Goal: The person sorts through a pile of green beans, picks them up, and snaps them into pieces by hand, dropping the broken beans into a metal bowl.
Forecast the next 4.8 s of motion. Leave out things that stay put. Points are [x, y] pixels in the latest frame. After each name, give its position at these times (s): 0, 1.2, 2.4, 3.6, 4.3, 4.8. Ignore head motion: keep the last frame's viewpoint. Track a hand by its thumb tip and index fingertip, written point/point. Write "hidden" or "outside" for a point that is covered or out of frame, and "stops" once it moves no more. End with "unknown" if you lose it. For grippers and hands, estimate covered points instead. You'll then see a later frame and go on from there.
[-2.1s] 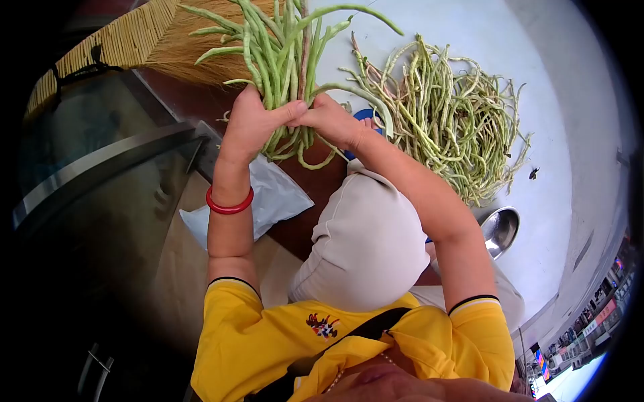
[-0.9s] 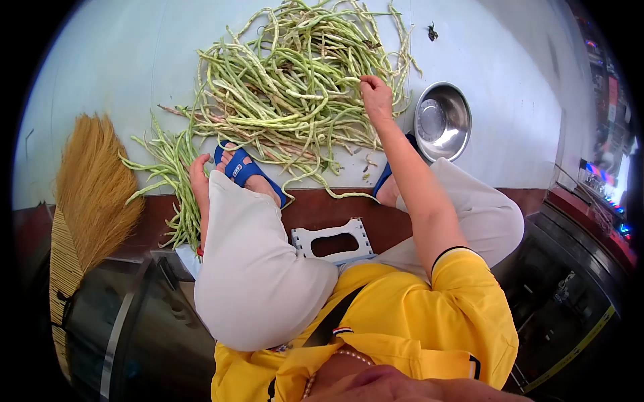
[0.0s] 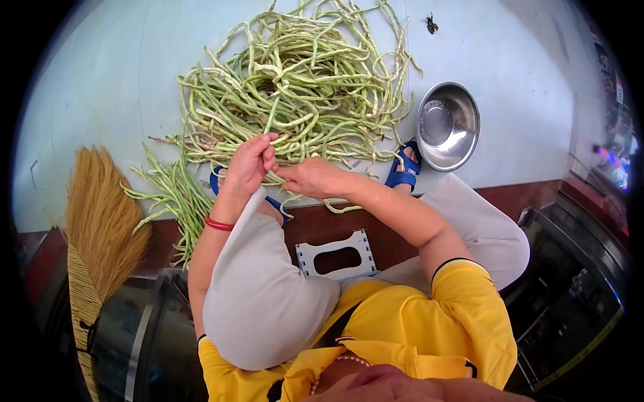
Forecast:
slim bunch of green beans: [270, 131] [197, 119] [252, 136] [252, 126] [230, 138] [235, 135]
left hand: [266, 135]/[278, 137] [182, 139]/[199, 134] [238, 145]/[250, 135] [270, 136]/[278, 130] [244, 133]/[251, 137] [253, 136]/[258, 134]
right hand: [289, 182]/[290, 175] [333, 68]/[333, 66] [329, 84]/[333, 82] [308, 89]/[321, 85] [352, 71]/[355, 66] [353, 71]/[355, 66]

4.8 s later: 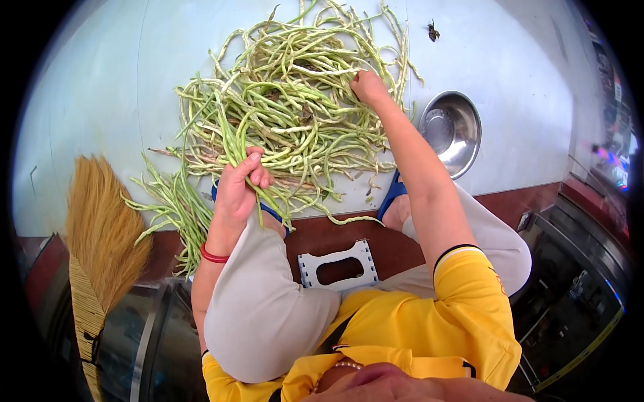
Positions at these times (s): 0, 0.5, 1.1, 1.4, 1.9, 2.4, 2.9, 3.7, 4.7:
slim bunch of green beans: [236, 153] [241, 148] [228, 151] [226, 152] [223, 154] [223, 156] [227, 154] [228, 159] [220, 154]
left hand: [255, 154]/[261, 152] [263, 150]/[272, 146] [243, 158]/[252, 154] unknown
right hand: [355, 81]/[357, 77] [265, 151]/[266, 148] [309, 100]/[310, 86] [317, 87]/[318, 85] [327, 72]/[323, 71] [323, 108]/[325, 106] [328, 57]/[328, 53] [342, 123]/[333, 113] [340, 72]/[345, 70]

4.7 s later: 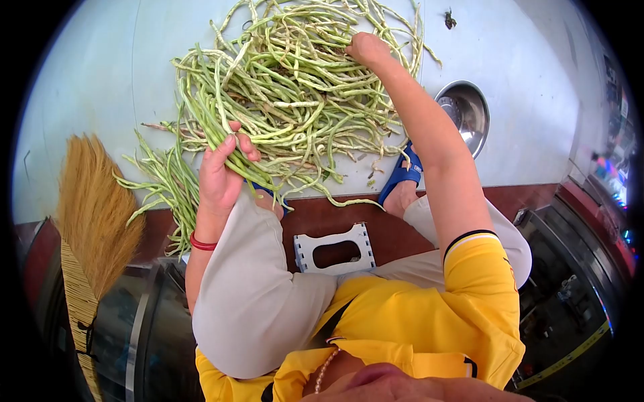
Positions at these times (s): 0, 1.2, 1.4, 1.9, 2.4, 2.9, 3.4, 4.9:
slim bunch of green beans: [219, 131] [145, 187] [141, 208] [157, 343] [187, 394] outside [284, 389] [142, 372]
few curved green beans: hidden [321, 45] [377, 33] [413, 62] [452, 132] [443, 149] [447, 151] hidden
left hand: [230, 139]/[237, 124] [193, 155]/[202, 144] [190, 163]/[198, 152] [149, 212]/[158, 200] [123, 357]/[122, 327] [239, 335]/[246, 316] [220, 279]/[229, 268] outside
right hand: [352, 49]/[356, 48] [310, 60]/[320, 60] [383, 9]/[381, 17] [413, 54]/[411, 54] [439, 141]/[439, 129] [445, 147]/[438, 141] [450, 149]/[442, 143] [350, 217]/[314, 213]

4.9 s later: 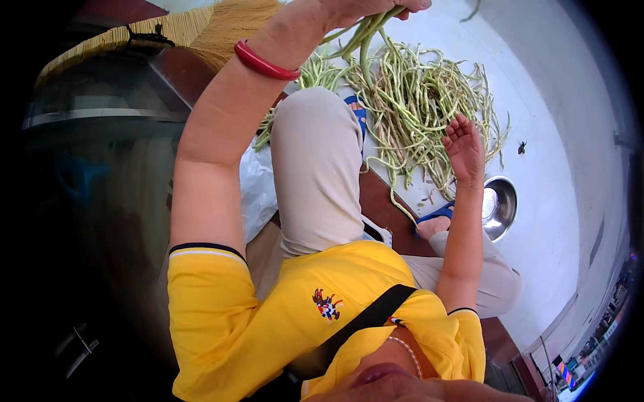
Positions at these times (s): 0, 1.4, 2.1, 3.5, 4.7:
slim bunch of green beans: [370, 22] [315, 84] [338, 70] stops
large tangled pile of green beans: [423, 111] [423, 111] [423, 111] [423, 111] [456, 115]
left hand: [428, 6]/outside [315, 107]/[308, 82] [311, 104]/[306, 81] [413, 145]/[442, 134] [443, 173]/[466, 165]
right hand: [475, 124]/[459, 117] [386, 189]/[388, 190] [382, 162]/[383, 148] [408, 165]/[409, 160] [461, 151]/[459, 152]

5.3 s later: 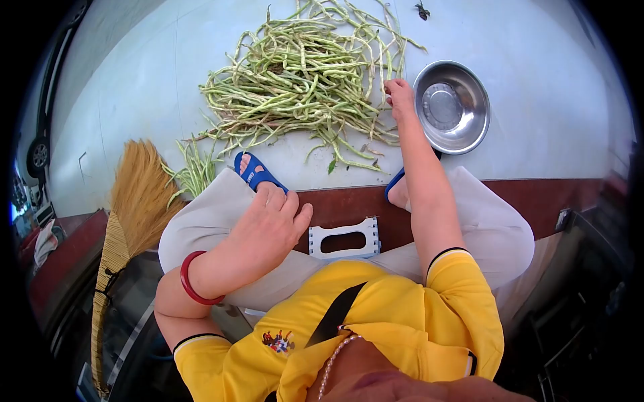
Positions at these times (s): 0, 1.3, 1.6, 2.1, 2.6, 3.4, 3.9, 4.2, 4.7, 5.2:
single long pale bean pod: [388, 80] [279, 151] [315, 158] [305, 157] [329, 194] [314, 247] [248, 219] [293, 234] [317, 207] [333, 185]
left hand: [289, 228]/[301, 204] [270, 160]/[277, 159] [316, 158]/[317, 158] [302, 160]/[306, 167] [322, 191]/[321, 187] [331, 202]/[333, 195] [194, 172]/[218, 154] [284, 179]/[296, 155] [329, 188]/[337, 175] [331, 185]/[333, 176]
right hand: [384, 83]/[388, 83] [437, 140]/[432, 142] [409, 142]/[406, 145] [334, 160]/[322, 140] [339, 196]/[343, 193] [346, 202]/[340, 211] [354, 172]/[357, 167] [334, 185]/[328, 161] [344, 192]/[344, 182] [353, 189]/[345, 183]

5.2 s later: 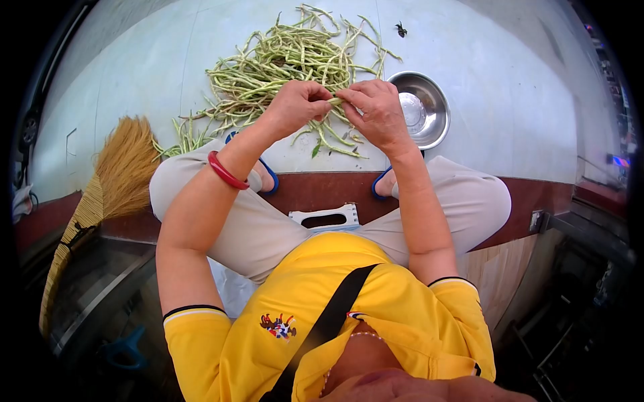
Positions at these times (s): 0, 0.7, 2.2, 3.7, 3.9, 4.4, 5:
single long pale bean pod: [333, 103] [341, 97] [291, 93] [324, 116] [327, 115] [308, 132] [290, 114]
left hand: [331, 105]/[332, 102] [338, 97]/[337, 98] [302, 63]/[307, 69] [340, 103]/[342, 99] [343, 91]/[347, 96] [336, 88]/[341, 98] [299, 56]/[302, 63]
right hand: [349, 103]/[344, 94] [341, 97]/[338, 101] [318, 138]/[322, 132] [347, 108]/[349, 107] [355, 95]/[345, 98] [357, 91]/[359, 85] [307, 159]/[313, 153]

